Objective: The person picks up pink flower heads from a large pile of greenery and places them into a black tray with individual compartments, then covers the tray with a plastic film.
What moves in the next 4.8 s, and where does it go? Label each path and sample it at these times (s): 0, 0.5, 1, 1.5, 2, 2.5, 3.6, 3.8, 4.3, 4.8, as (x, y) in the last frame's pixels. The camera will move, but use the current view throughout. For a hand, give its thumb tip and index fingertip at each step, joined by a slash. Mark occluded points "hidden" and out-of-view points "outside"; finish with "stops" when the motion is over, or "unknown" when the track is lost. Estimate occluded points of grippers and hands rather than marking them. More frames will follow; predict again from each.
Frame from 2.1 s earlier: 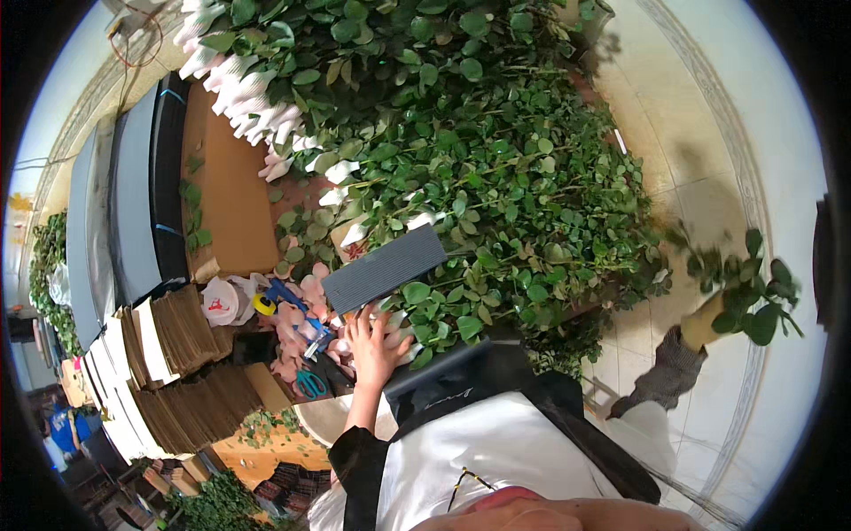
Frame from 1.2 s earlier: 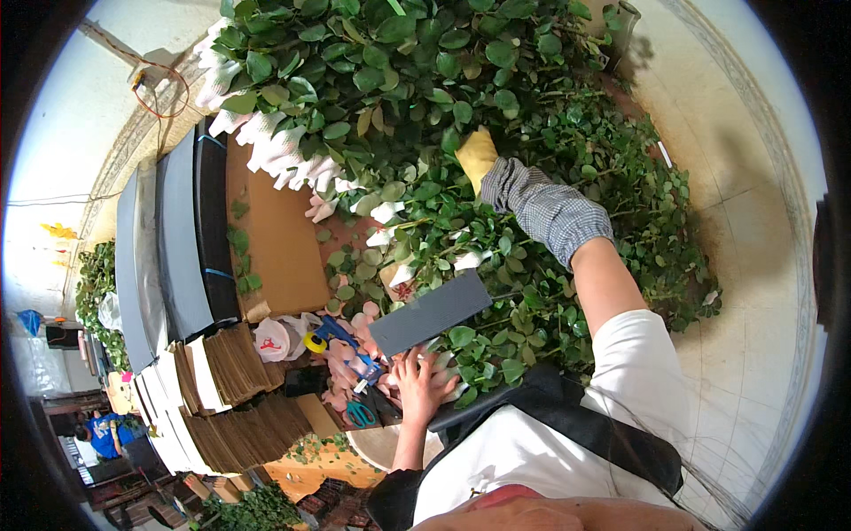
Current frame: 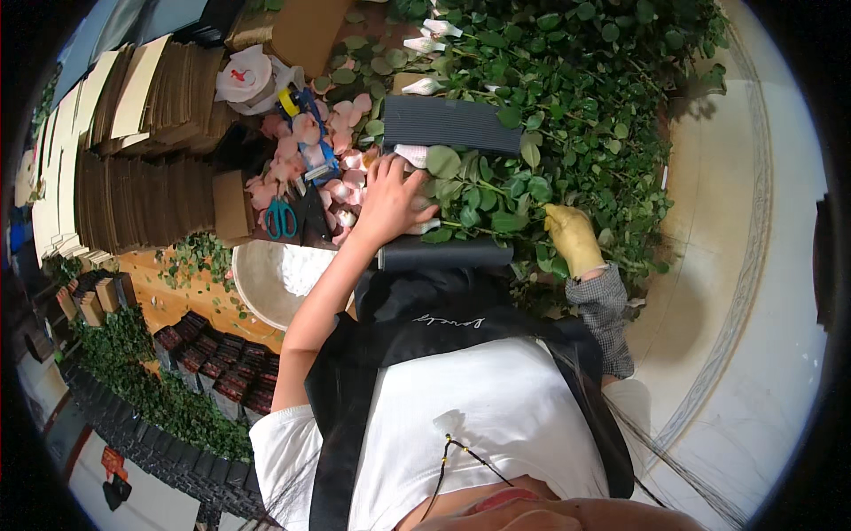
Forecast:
pink rose with leafy stem: (512, 189) (509, 183) (487, 166) (487, 166) (487, 166) (487, 166) (482, 157) (489, 155) (483, 158) (492, 159)
white mesh bud sleeve: (423, 226) (423, 226) (423, 226) (388, 206) hidden hidden hidden hidden hidden hidden
white mesh bud sleeve: (414, 155) (408, 154) (431, 156) (431, 156) (431, 156) (431, 156) (431, 156) (435, 156) (313, 258) hidden
left hand: (431, 208)/(421, 175) (426, 203)/(427, 173) (363, 205)/(366, 205) (361, 201)/(364, 210) (397, 201)/(397, 207) (413, 175)/(398, 180) (412, 198)/(403, 201) (442, 174)/(429, 173) (330, 257)/(314, 239) (415, 181)/(405, 151)
right hand: (543, 219)/(540, 210) (541, 203)/(542, 189) (496, 219)/(495, 181) (452, 219)/(452, 211) (455, 204)/(457, 193) (453, 188)/(462, 184) (463, 173)/(466, 169) (474, 173)/(479, 171) (467, 170)/(477, 173) (472, 175)/(476, 170)

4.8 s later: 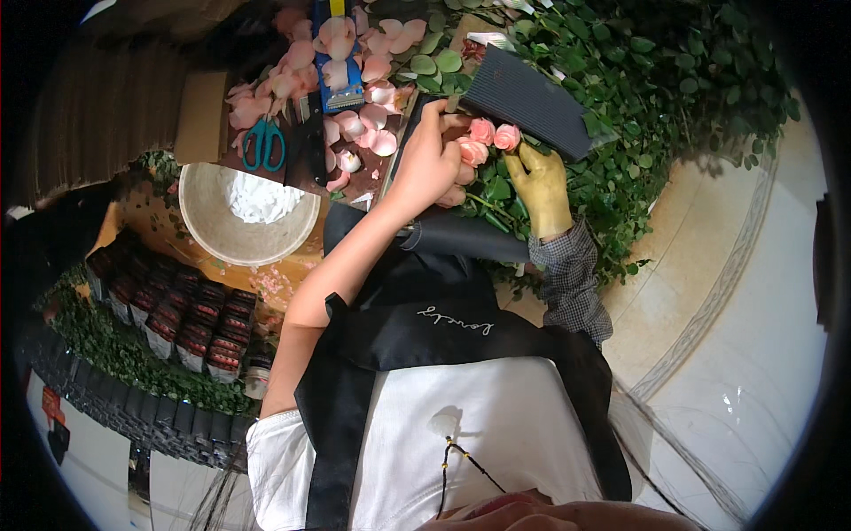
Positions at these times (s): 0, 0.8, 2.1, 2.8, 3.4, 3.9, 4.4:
pink rose with leafy stem: (539, 146) (535, 148) (498, 145) (508, 146) (499, 134) (511, 141) (522, 148)
black paper liner sheet: (472, 239) (472, 239) (472, 239) (472, 239) (472, 239) (472, 239) (452, 232)
left hand: (452, 141)/(449, 102) (406, 165)/(419, 148) (437, 200)/(441, 174) (449, 142)/(431, 116) (454, 145)/(442, 122) (451, 151)/(447, 155) (444, 142)/(443, 146)
right hand: (506, 151)/(511, 147) (470, 182)/(483, 178) (468, 149)/(473, 137) (473, 163)/(484, 142) (466, 147)/(470, 116) (465, 144)/(466, 116) (494, 278)/(488, 242)

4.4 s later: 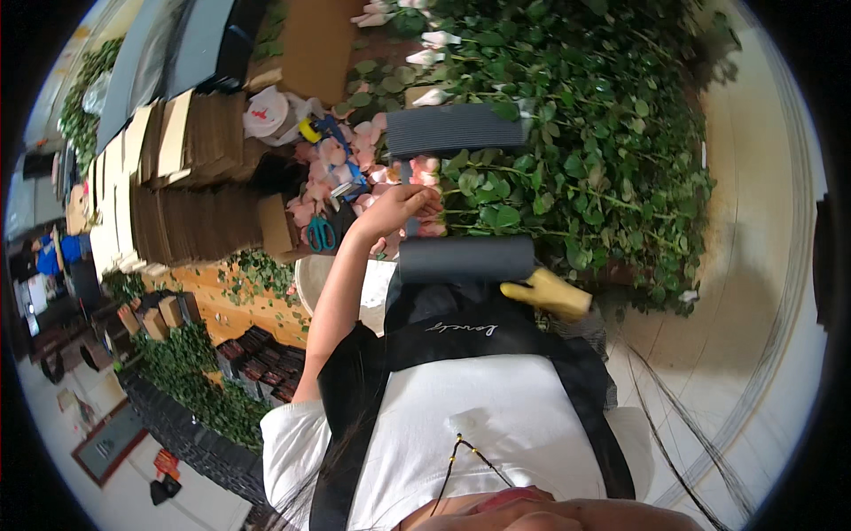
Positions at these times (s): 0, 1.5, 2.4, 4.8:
black paper liner sheet: (465, 259) (484, 172) (494, 182) (494, 182)
left hand: (428, 191)/(438, 195) (424, 195)/(422, 202) (436, 253)/(436, 218) (429, 239)/(434, 220)
right hand: (516, 287)/(504, 258) (459, 195)/(452, 178) (539, 118)/(530, 95) (705, 265)/(708, 236)

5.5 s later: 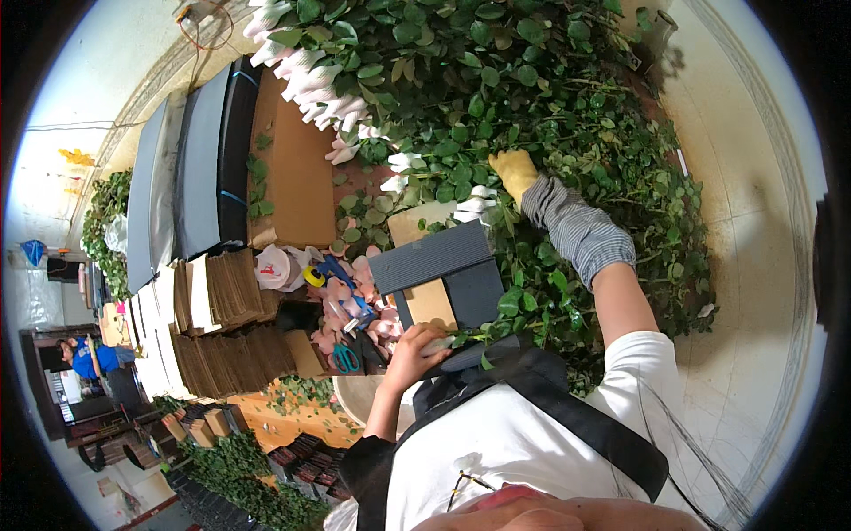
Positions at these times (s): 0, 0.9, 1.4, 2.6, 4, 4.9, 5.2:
pink rose with leafy stem: hidden hidden (495, 139) (497, 89) (526, 328) (514, 323) hidden
pink rose with leafy stem: hidden hidden hidden hidden (495, 134) (528, 299) (516, 301)
right hand: (504, 169)/(492, 148) (514, 195)/(519, 188) (510, 136)/(499, 116) (540, 95)/(537, 95) (515, 142)/(507, 134) (562, 297)/(550, 284) (519, 183)/(510, 166)

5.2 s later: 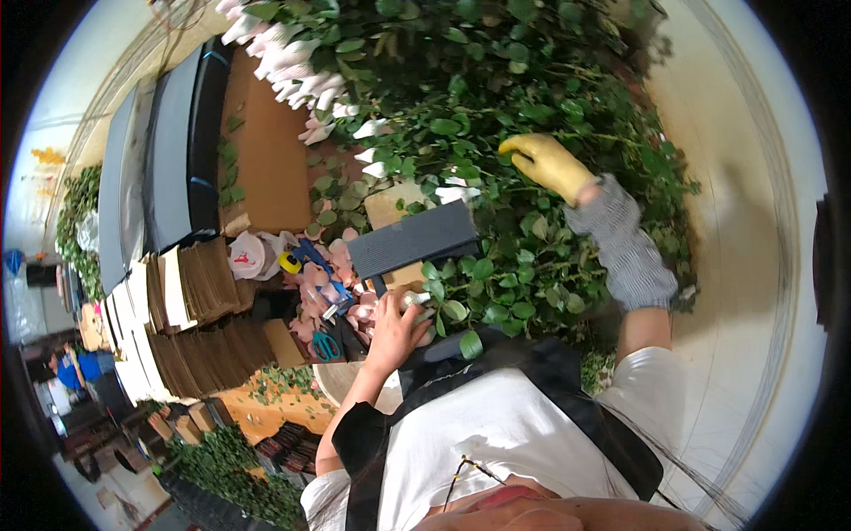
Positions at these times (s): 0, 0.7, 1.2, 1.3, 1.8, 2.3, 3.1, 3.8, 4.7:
pink rose with leafy stem: (492, 137) (536, 96) (526, 262) (522, 272) (506, 276) (515, 274) (504, 252) hidden hidden
pink rose with leafy stem: hidden hidden hidden hidden hidden (545, 179) (495, 82) (520, 242) (493, 268)
left hand: (427, 323)/(420, 310) (429, 316)/(415, 284) (421, 315)/(413, 282) (423, 312)/(417, 280) (419, 314)/(407, 281) (428, 314)/(418, 282) (439, 314)/(425, 284) (422, 299)/(409, 277) (418, 281)/(412, 262)
right hand: (514, 162)/(505, 145) (618, 127)/(608, 104) (570, 242)/(569, 251) (566, 246)/(564, 247) (520, 165)/(519, 147) (561, 185)/(554, 174) (526, 86)/(516, 75) (545, 252)/(544, 245) (470, 231)/(468, 224)

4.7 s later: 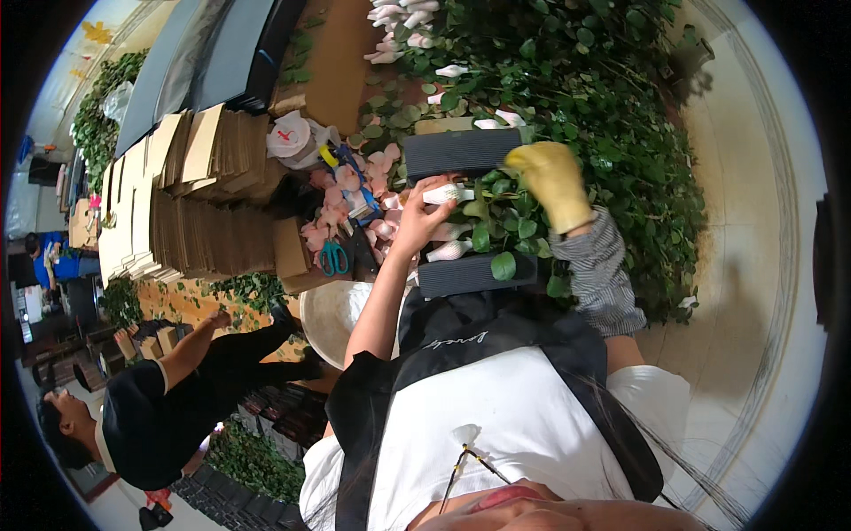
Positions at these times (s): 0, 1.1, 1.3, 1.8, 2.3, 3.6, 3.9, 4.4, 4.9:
pink rose with leafy stem: (532, 199) (552, 201) (539, 192) (535, 201) (521, 175) stops
white mesh bud sleeve: (449, 231) (449, 231) (449, 231) (449, 231) (449, 231) (449, 231) (406, 216) hidden hidden
white mesh bud sleeve: hidden hidden hidden (439, 205) (439, 205) (439, 205) (439, 205) (453, 204) (420, 254)
left hand: (453, 202)/(449, 186) (451, 196)/(445, 182) (443, 192)/(440, 185) (457, 218)/(440, 186) (443, 261)/(435, 251) (396, 226)/(390, 229) (379, 219)/(384, 222) (454, 202)/(443, 205) (430, 215)/(420, 209)
right hand: (517, 160)/(515, 155) (666, 230)/(663, 227) (612, 197)/(637, 179) (548, 207)/(541, 197) (477, 243)/(456, 214) (485, 231)/(486, 225) (488, 229)/(491, 221) (484, 212)/(488, 203) (483, 195)/(493, 185)

